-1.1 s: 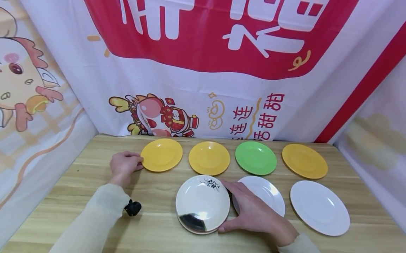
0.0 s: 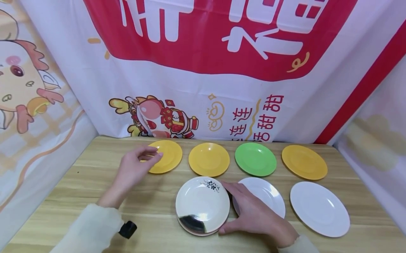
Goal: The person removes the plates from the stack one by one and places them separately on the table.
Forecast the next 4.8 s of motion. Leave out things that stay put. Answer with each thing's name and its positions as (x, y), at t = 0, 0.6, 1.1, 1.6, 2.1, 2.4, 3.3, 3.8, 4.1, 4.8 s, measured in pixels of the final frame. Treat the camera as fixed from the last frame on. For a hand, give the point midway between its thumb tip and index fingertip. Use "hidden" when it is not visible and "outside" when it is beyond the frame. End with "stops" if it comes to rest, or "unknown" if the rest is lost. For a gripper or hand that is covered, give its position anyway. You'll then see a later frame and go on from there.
cream plate with dark patch and floral print: (203, 204) (203, 204) (203, 205) (203, 205) (201, 205) (200, 205) (191, 202) (182, 200) (174, 197) (151, 192)
left hand: (157, 151) (176, 186) (180, 197) (180, 198) (178, 197) (177, 195) (169, 187) (159, 187) (151, 185) (128, 183)

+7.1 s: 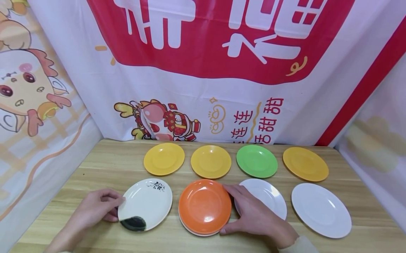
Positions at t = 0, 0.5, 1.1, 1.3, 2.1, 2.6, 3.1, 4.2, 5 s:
left hand: (122, 198) (115, 181) (156, 187) (170, 191) (182, 196) (185, 198) (179, 194) (181, 196) (181, 198)

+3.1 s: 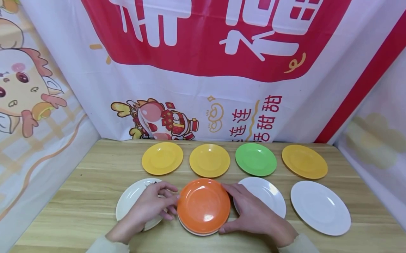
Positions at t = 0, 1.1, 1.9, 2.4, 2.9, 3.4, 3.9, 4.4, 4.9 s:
orange plate: (204, 205) (204, 206) (204, 206) (204, 205) (205, 204) (204, 204) (199, 200) (185, 188) (164, 174)
left hand: (177, 194) (179, 196) (179, 198) (180, 194) (183, 195) (181, 194) (175, 191) (161, 182) (140, 174)

